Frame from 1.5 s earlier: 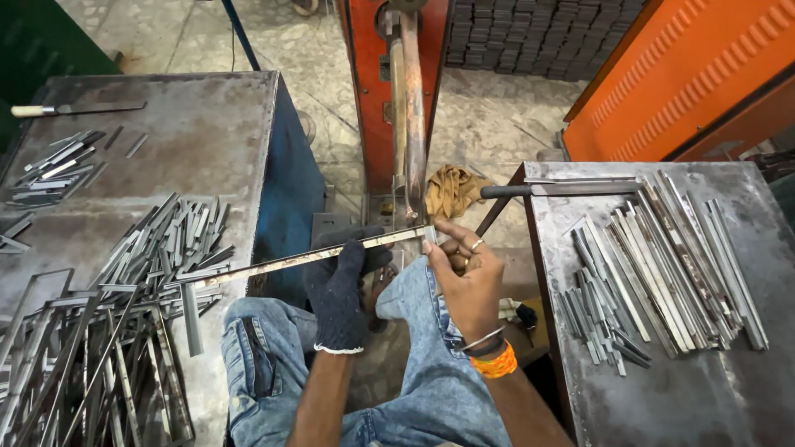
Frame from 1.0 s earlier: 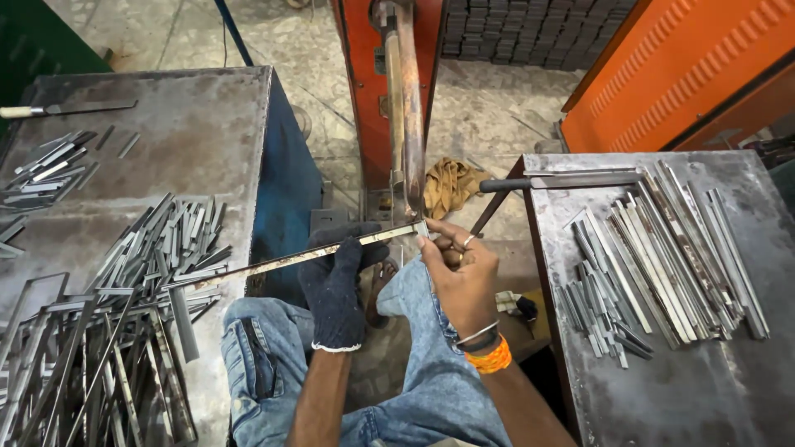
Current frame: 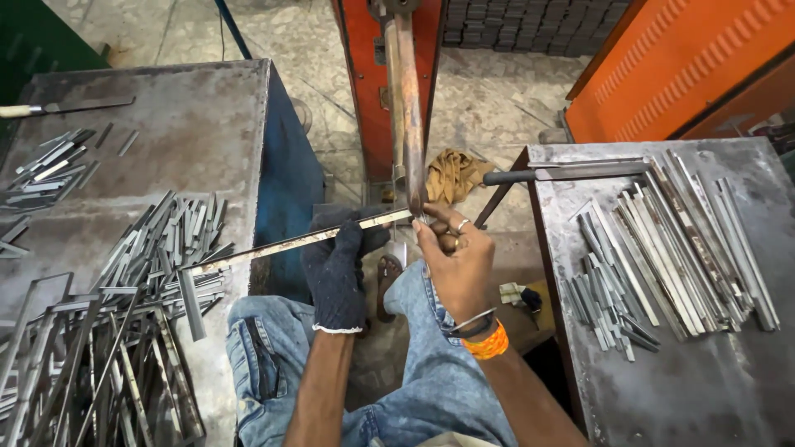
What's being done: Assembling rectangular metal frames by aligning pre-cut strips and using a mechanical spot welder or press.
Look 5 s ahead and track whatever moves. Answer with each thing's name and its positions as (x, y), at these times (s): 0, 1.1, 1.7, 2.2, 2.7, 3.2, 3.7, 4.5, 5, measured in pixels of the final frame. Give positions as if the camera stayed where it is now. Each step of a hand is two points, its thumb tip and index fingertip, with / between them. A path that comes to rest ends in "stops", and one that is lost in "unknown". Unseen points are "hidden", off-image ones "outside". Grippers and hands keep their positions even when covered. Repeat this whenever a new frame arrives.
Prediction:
rust-spotted metal strip with short end piece: (296, 242) (290, 236) (311, 256) (389, 293) (408, 307) (421, 309) (345, 339) (360, 335) (357, 331)
short grey metal strip: (421, 233) (424, 233) (433, 241) (461, 227) (472, 245) (488, 228) (397, 232) (377, 207) (371, 208)
long silver metal strip: hidden hidden hidden hidden hidden hidden (519, 293) (425, 327) (422, 324)
left hand: (351, 224)/(355, 221) (350, 218)/(357, 215) (372, 251)/(389, 268) (406, 280)/(401, 281) (426, 295)/(419, 292) (442, 285)/(444, 282) (354, 312)/(345, 271) (361, 291)/(348, 253) (356, 294)/(343, 257)
right hand: (419, 226)/(425, 207) (420, 241)/(432, 215) (433, 251)/(453, 224) (545, 243)/(542, 239) (623, 250)/(627, 252) (621, 256)/(631, 260) (513, 283)/(516, 248) (416, 321)/(422, 275) (416, 322)/(422, 277)

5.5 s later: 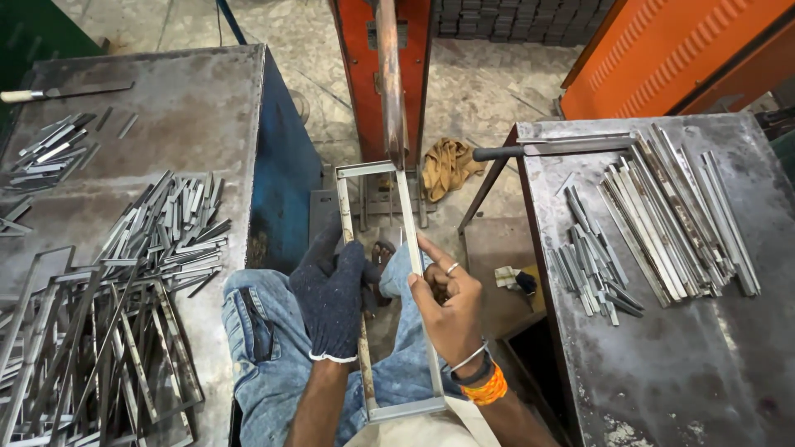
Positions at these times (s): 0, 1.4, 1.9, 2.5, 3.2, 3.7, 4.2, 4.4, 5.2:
rust-spotted metal strip with short end piece: (355, 286) (505, 237) (508, 237) (506, 239) (395, 302) (310, 283) (302, 262) (300, 258) (298, 252)
long silver metal strip: (419, 279) (512, 175) (508, 177) (507, 179) (392, 238) (308, 221) (291, 201) (289, 198) (287, 193)
left hand: (356, 248)/(342, 218) (413, 200)/(395, 174) (408, 196)/(398, 173) (401, 197)/(395, 181) (419, 241)/(426, 230) (339, 195)/(354, 204) (283, 169)/(317, 212) (278, 163)/(312, 210) (280, 158)/(310, 205)
right hand: (412, 279)/(418, 235) (455, 188)/(447, 165) (455, 188)/(440, 169) (456, 190)/(438, 172) (364, 243)/(353, 220) (423, 234)/(426, 201) (401, 204)/(416, 178) (399, 200)/(411, 174) (400, 196)/(410, 171)

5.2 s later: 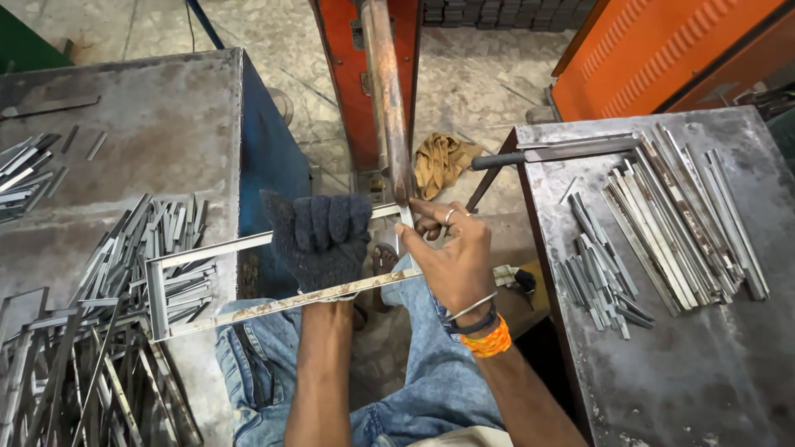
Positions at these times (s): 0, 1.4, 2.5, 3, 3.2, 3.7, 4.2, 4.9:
rust-spotted metal strip with short end piece: (292, 302) (154, 403) hidden hidden hidden hidden hidden hidden
long pale metal strip: hidden hidden hidden hidden (574, 309) (468, 280) (446, 297) (392, 293)
left hand: (266, 196)/(303, 246) (130, 341)/(122, 350) (471, 292)/(459, 287) (497, 301)/(489, 296) (529, 277)/(524, 260) (493, 261)/(490, 243) (484, 280)/(486, 258) (448, 268)/(438, 261)
right hand: (402, 230)/(413, 201) (370, 307)/(373, 300) (622, 244)/(626, 242) (658, 247)/(665, 248) (564, 284)/(568, 287) (589, 214)/(597, 212) (603, 219)/(625, 210) (557, 245)/(559, 239)

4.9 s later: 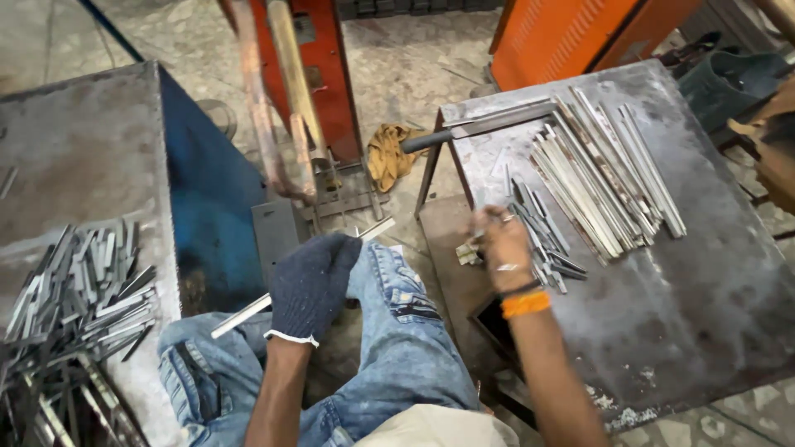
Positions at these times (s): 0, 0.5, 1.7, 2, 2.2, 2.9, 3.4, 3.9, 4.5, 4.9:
long pale metal strip: (304, 277) (211, 278) (164, 245) (203, 256) (286, 259) (521, 231) (513, 195) (416, 252) (404, 199) (400, 195)
short grey metal strip: (487, 228) (340, 240) (310, 214) (329, 224) (397, 232) (562, 271) (547, 261) (488, 312) (514, 235) (503, 220)
short silver metal strip: hidden hidden hidden hidden hidden hidden (359, 233) (383, 220) (287, 219) (296, 216)
left hand: (355, 245)/(349, 242) (280, 244)/(272, 242) (240, 208)/(229, 202) (258, 228)/(251, 224) (265, 270)/(264, 264) (339, 252)/(339, 245) (386, 263)/(382, 255) (384, 230)/(389, 225) (290, 229)/(278, 196) (300, 224)/(287, 199)
right hand: (478, 215)/(482, 210) (338, 253)/(336, 216) (304, 221)/(305, 182) (330, 235)/(349, 179) (399, 243)/(413, 203) (482, 202)/(485, 191) (495, 172)/(502, 175) (390, 257)/(407, 244) (369, 207)/(371, 189) (365, 203)/(364, 187)

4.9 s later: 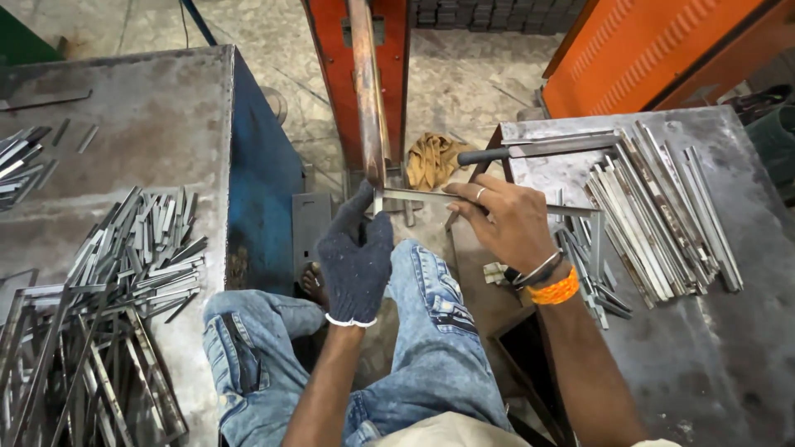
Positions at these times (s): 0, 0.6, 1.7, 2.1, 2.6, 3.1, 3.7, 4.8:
long pale metal strip: (487, 202) (498, 195) (438, 270) (381, 267) (378, 290) (321, 300) (348, 326) (347, 315)
short grey metal strip: (598, 243) (613, 225) (527, 212) hidden hidden hidden hidden hidden
short silver metal strip: (376, 209) (381, 208) (329, 312) (315, 187) (349, 190) (307, 180) (354, 196) (348, 194)
long rusty metal strip: hidden hidden hidden hidden hidden (548, 278) (415, 305) (412, 301)
left hand: (380, 217)/(370, 191) (384, 214)/(375, 190) (427, 279)/(438, 270) (379, 248)/(390, 243) (370, 260)/(379, 255) (317, 279)/(300, 242) (345, 301)/(329, 260) (349, 295)/(334, 256)
right hand: (450, 205)/(450, 189) (456, 200)/(455, 185) (470, 256)/(452, 252) (482, 320)/(480, 322) (621, 231)/(631, 233) (558, 228)/(576, 196) (399, 281)/(401, 240) (400, 279)/(405, 237)

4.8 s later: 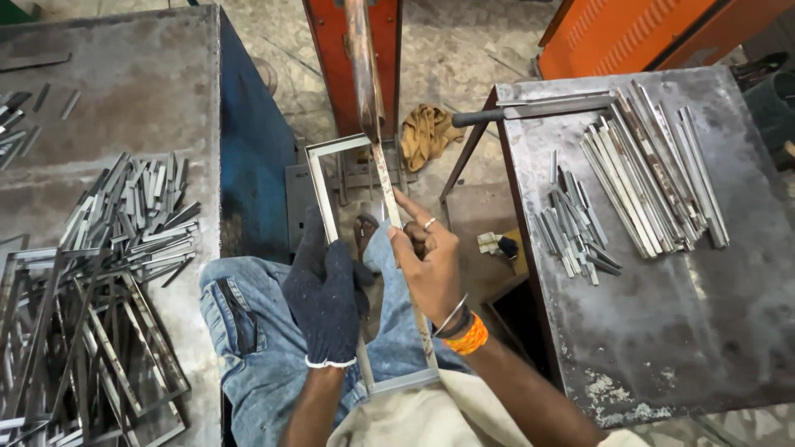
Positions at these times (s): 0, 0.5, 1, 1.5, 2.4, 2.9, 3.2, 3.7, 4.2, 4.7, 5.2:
long pale metal strip: (339, 267) (491, 192) (495, 198) (495, 200) (502, 196) (499, 201) (499, 200) (502, 197) (500, 199) (501, 201) (493, 228)
long rusty metal strip: (404, 255) (488, 125) (491, 130) (492, 135) (498, 137) (498, 137) (497, 134) (501, 130) (499, 134) (496, 137) (493, 162)
left hand: (340, 246)/(325, 210) (472, 260)/(454, 217) (388, 170)/(373, 146) (389, 169)/(377, 142) (386, 160)/(383, 147) (385, 165)/(379, 143) (386, 168)/(376, 145) (388, 167)/(378, 144) (388, 169)/(376, 146) (389, 166)/(353, 141) (385, 190)/(361, 158)
right hand: (392, 233)/(396, 191) (443, 169)/(441, 130) (432, 148)/(416, 127) (434, 151)/(416, 130) (436, 149)/(414, 132) (435, 151)/(414, 133) (434, 150)/(415, 134) (434, 149)/(412, 131) (436, 152)/(416, 134) (437, 154)/(417, 137) (444, 178)/(419, 156)

